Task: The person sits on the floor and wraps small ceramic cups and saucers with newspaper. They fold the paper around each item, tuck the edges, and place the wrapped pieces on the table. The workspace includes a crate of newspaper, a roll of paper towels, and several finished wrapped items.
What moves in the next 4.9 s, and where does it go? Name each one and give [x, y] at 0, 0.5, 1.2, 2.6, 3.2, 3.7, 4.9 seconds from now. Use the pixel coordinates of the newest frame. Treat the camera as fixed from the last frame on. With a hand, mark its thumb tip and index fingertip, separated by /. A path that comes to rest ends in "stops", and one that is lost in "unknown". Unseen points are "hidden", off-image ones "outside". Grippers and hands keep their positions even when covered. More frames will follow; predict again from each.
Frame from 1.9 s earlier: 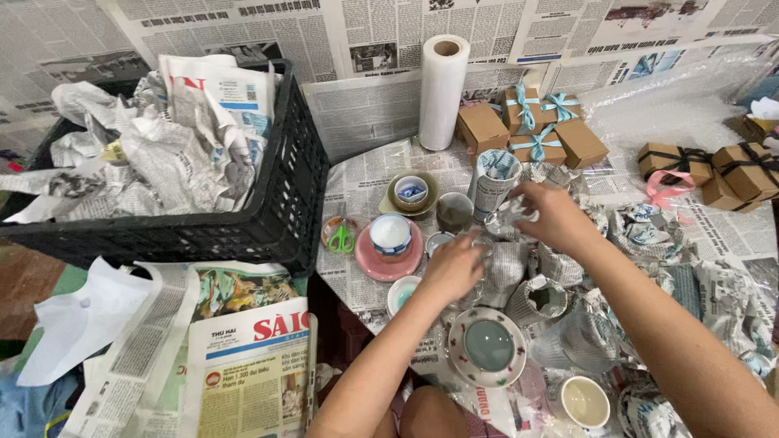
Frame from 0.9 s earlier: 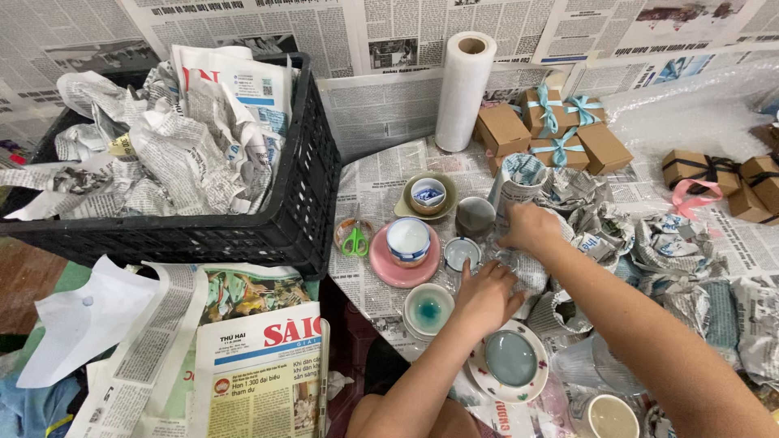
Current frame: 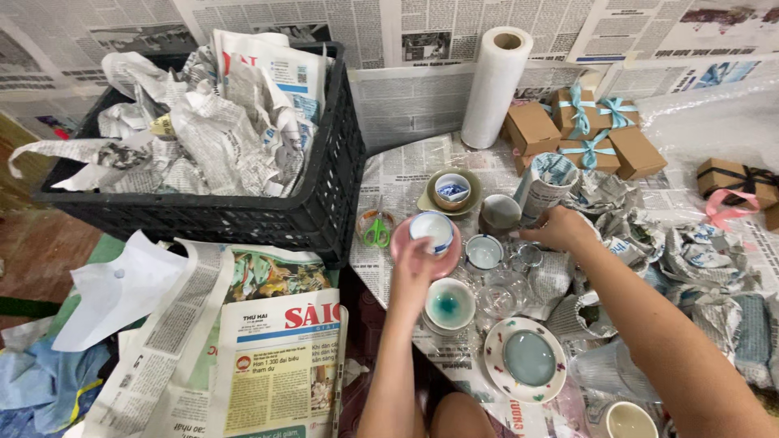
brown ceramic cup: [500, 215] [500, 215] [500, 215] [500, 215] [477, 202] [451, 194] [459, 202]
olive dish with small blue-patterned cup: [452, 192] [452, 192] [452, 191] [413, 188] stops
left hand: [432, 255]/[429, 239] [409, 259]/[393, 259] [403, 261]/[392, 263] [404, 239]/[397, 235] [404, 239]/[399, 238] [405, 239]/[402, 236] [402, 239]/[391, 238]
right hand: [519, 241]/[544, 230] [449, 228]/[457, 227] [445, 215]/[450, 209] [448, 200]/[446, 203] [477, 220]/[476, 183] [444, 209]/[458, 165] [542, 190]/[551, 170]

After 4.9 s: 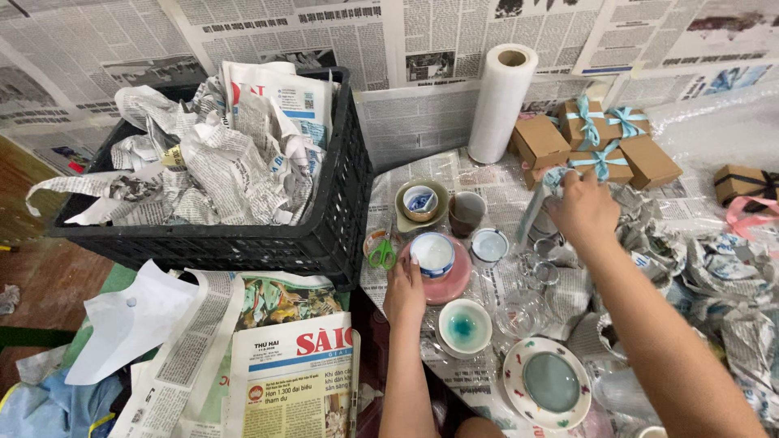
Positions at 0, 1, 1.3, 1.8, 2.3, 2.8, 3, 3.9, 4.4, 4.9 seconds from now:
newspaper sheet with blue band: [545, 202] [555, 306] outside outside outside outside outside outside outside [333, 407]
left hand: [413, 259]/[401, 256] [525, 405]/[453, 327] outside outside outside outside outside outside outside outside
right hand: [556, 205]/[565, 185] [615, 374]/[608, 357] outside outside outside outside outside outside outside outside

